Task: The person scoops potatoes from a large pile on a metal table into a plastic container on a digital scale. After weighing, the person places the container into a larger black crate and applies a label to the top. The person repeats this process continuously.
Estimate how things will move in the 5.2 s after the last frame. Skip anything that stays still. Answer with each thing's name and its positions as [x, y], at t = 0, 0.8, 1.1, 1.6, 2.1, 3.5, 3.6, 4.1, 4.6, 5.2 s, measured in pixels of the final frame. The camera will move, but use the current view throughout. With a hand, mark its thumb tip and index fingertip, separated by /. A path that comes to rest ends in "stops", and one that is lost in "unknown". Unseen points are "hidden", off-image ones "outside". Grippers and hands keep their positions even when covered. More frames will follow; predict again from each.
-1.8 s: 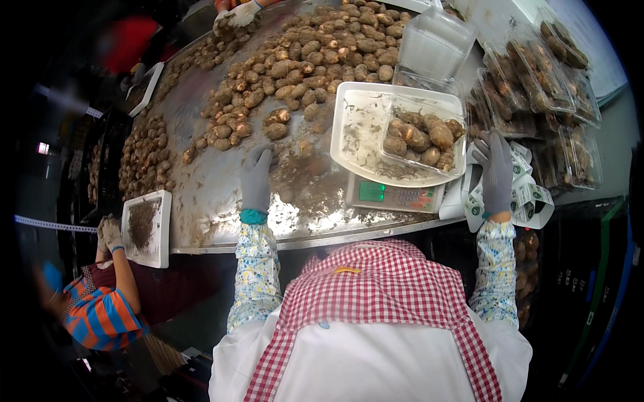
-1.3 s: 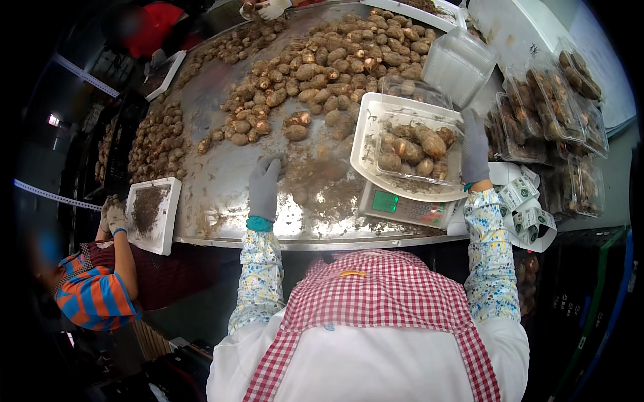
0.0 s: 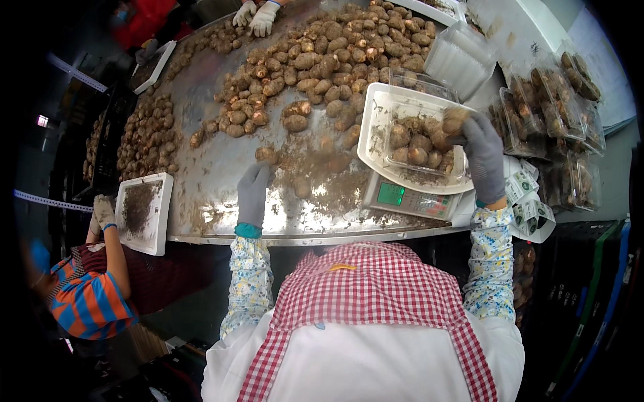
clear plastic clamshell container: [421, 141] [421, 141] [421, 141] [421, 141] [421, 141] [417, 133] [420, 133] [426, 135] [424, 134] [506, 277]
handful of brown taro roots: [455, 122] [333, 206] [335, 213] [289, 222] [257, 206] [305, 202] [319, 201] [354, 170] [381, 146] [412, 183]
left hand: [265, 168]/[269, 164] [338, 190]/[346, 188] [346, 214]/[348, 194] [283, 202]/[295, 202] [256, 197]/[260, 190] [303, 174]/[313, 171] [321, 170]/[330, 167] [392, 142]/[385, 143] [384, 153]/[393, 137] [465, 302]/[472, 295]
right hand: [466, 121]/[455, 115] [384, 214]/[386, 197] [412, 155]/[418, 134] [311, 197]/[316, 178] [306, 203]/[299, 193] [473, 81]/[459, 85] [480, 88]/[465, 82] [468, 151]/[470, 133] [462, 166]/[458, 156] [506, 306]/[508, 278]

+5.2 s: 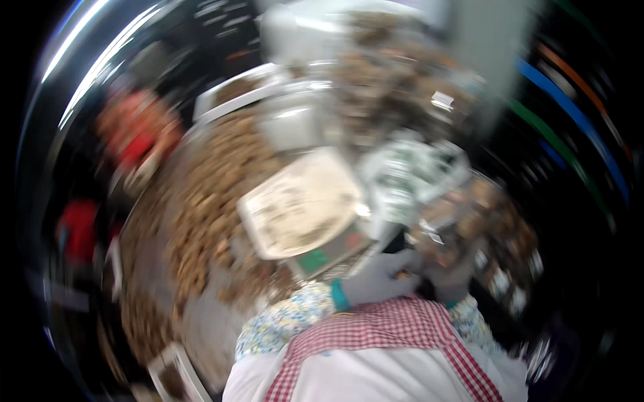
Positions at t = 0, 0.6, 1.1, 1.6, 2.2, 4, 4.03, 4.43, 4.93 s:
clear plastic clamshell container: [458, 221] [547, 278] [542, 259] hidden hidden hidden hidden hidden hidden
clear plastic clamshell container: hidden hidden hidden hidden [301, 118] [298, 208] stops
handful of brown taro roots: [321, 241] [374, 246] [326, 262] [287, 289] [252, 334] [178, 308] stops
handful of brown taro roots: hidden hidden hidden hidden hidden hidden hidden [186, 290] [204, 316]
left hand: [419, 281]/[423, 270] [381, 219]/[385, 224] [323, 240]/[330, 240] [274, 270]/[284, 266] [253, 332]/[237, 324] [203, 282]/[192, 275] [206, 281]/[195, 273] [204, 292]/[195, 283] [226, 317]/[215, 308]
right hand: [477, 241]/[453, 223] [557, 281]/[554, 276] [549, 271]/[554, 260] [308, 146]/[299, 132] [293, 111]/[296, 112] [258, 287]/[243, 282] [251, 290]/[238, 285] [194, 274]/[189, 264] [204, 277]/[191, 268]

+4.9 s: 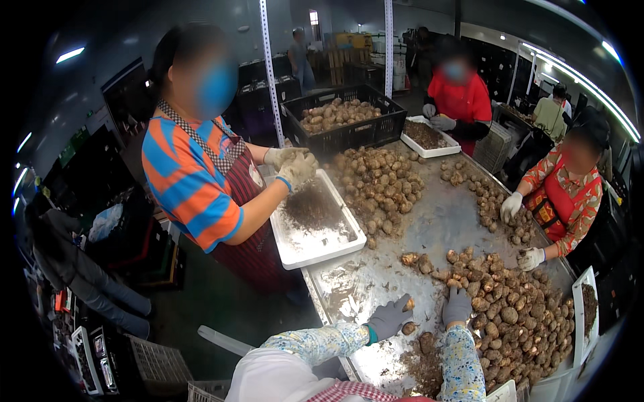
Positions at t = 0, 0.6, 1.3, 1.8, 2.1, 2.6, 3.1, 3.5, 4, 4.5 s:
handful of brown taro roots: [408, 305] [403, 304] outside outside outside stops
handful of brown taro roots: [455, 286] [449, 346] hidden outside outside stops
brown taro roots with pale tip: hidden hidden hidden hidden hidden hidden hidden hidden [435, 376] outside
left hand: [398, 325]/[411, 313] [400, 322]/[404, 313] outside outside [487, 396]/[491, 388] [388, 352]/[389, 345] [438, 345]/[439, 328] [460, 380]/[460, 367] [451, 378]/[453, 363] outside
right hand: [444, 302]/[455, 287] [436, 344]/[441, 329] unknown

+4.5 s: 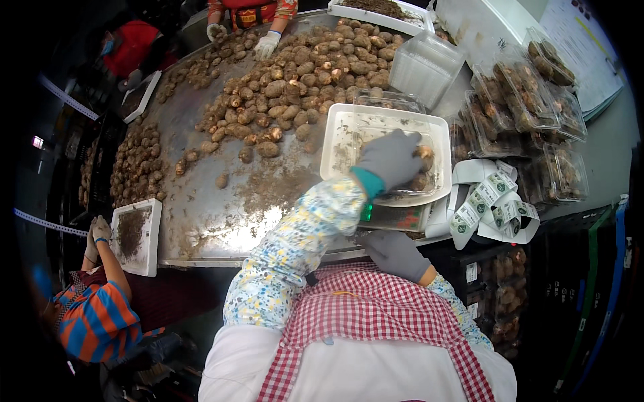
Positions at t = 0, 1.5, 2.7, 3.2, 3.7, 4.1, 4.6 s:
oblong brown taro root: hidden hidden hidden hidden [306, 134] [290, 161] [401, 165]
left hand: [423, 159]/[415, 135] [297, 188]/[298, 178] [405, 152]/[396, 131] [310, 150]/[303, 142] [312, 139]/[309, 138] [274, 159]/[292, 160] [405, 182]/[392, 151]
right hand: [370, 252]/[363, 243] [362, 255]/[359, 250] [358, 260]/[357, 252] [383, 254]/[380, 249] [355, 262]/[352, 255] [385, 251]/[384, 244] [408, 145]/[411, 121]

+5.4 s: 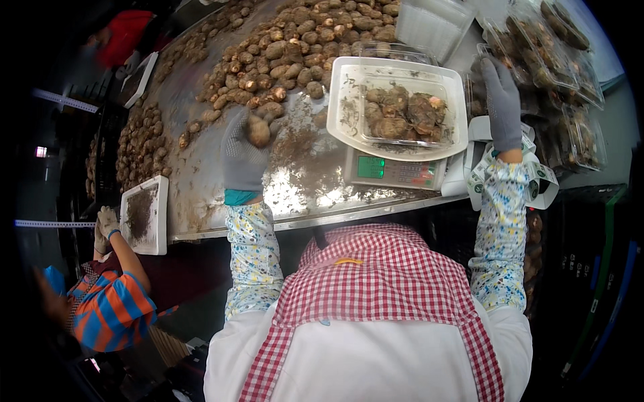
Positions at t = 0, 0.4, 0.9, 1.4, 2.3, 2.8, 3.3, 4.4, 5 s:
clear plastic clamshell container: [404, 113] [404, 110] [404, 115] [478, 174] hidden hidden hidden hidden hidden
clear plastic clamshell container: hidden hidden hidden hidden hidden [434, 24] [434, 29] [391, 106] [406, 109]
oblong brown taro root: [258, 131] [286, 158] [346, 164] [398, 211] [411, 192] [276, 195] [276, 163] [258, 127] [444, 119]
left hand: [239, 116]/[247, 106] [282, 128]/[290, 121] [360, 134]/[362, 131] [421, 196]/[419, 192] [433, 168]/[439, 170] [266, 174]/[276, 164] [272, 143]/[280, 137] [273, 117]/[270, 95] [443, 119]/[440, 97]
right hand: [485, 60]/[486, 52] [467, 65]/[451, 54] [454, 144]/[448, 131] [514, 247]/[522, 215] [509, 219]/[508, 215] [415, 25]/[419, 20] [428, 19]/[434, 27] [371, 133]/[371, 104] [427, 143]/[425, 134]

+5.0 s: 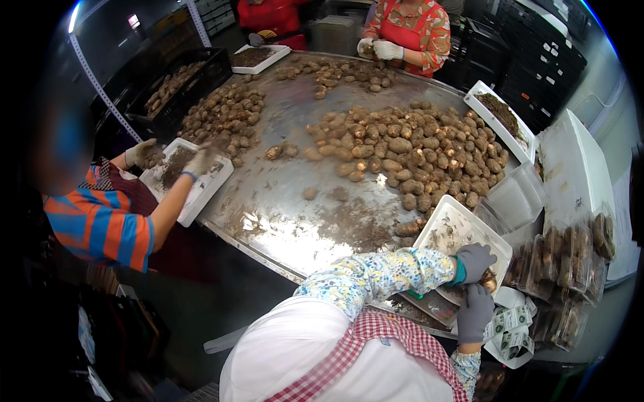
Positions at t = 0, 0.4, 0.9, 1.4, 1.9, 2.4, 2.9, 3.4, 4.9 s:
oblong brown taro root: [487, 280] [476, 267] [476, 267] [476, 267] [476, 267] [476, 267] [476, 267] [476, 267] hidden
handful of brown taro roots: hidden [360, 155] [336, 185] [314, 207] [315, 219] [459, 230] [463, 263] stops
brown taro root with pale tip: hidden hidden hidden [372, 149] [360, 160] [487, 244] [469, 247] stops
left hand: [485, 280]/[492, 262] [374, 177]/[369, 159] [340, 179]/[330, 178] [313, 210]/[313, 204] [320, 204]/[319, 201] [469, 236]/[469, 216] [442, 214]/[440, 189] [470, 250]/[469, 224] [377, 239]/[380, 234]
right hand: [467, 293]/[469, 285] [425, 265]/[433, 247] [371, 170]/[373, 155] [369, 165]/[367, 151] [353, 166]/[369, 159] [476, 252]/[498, 242] [517, 305]/[521, 295] [503, 311]/[507, 301] [460, 272]/[472, 255]

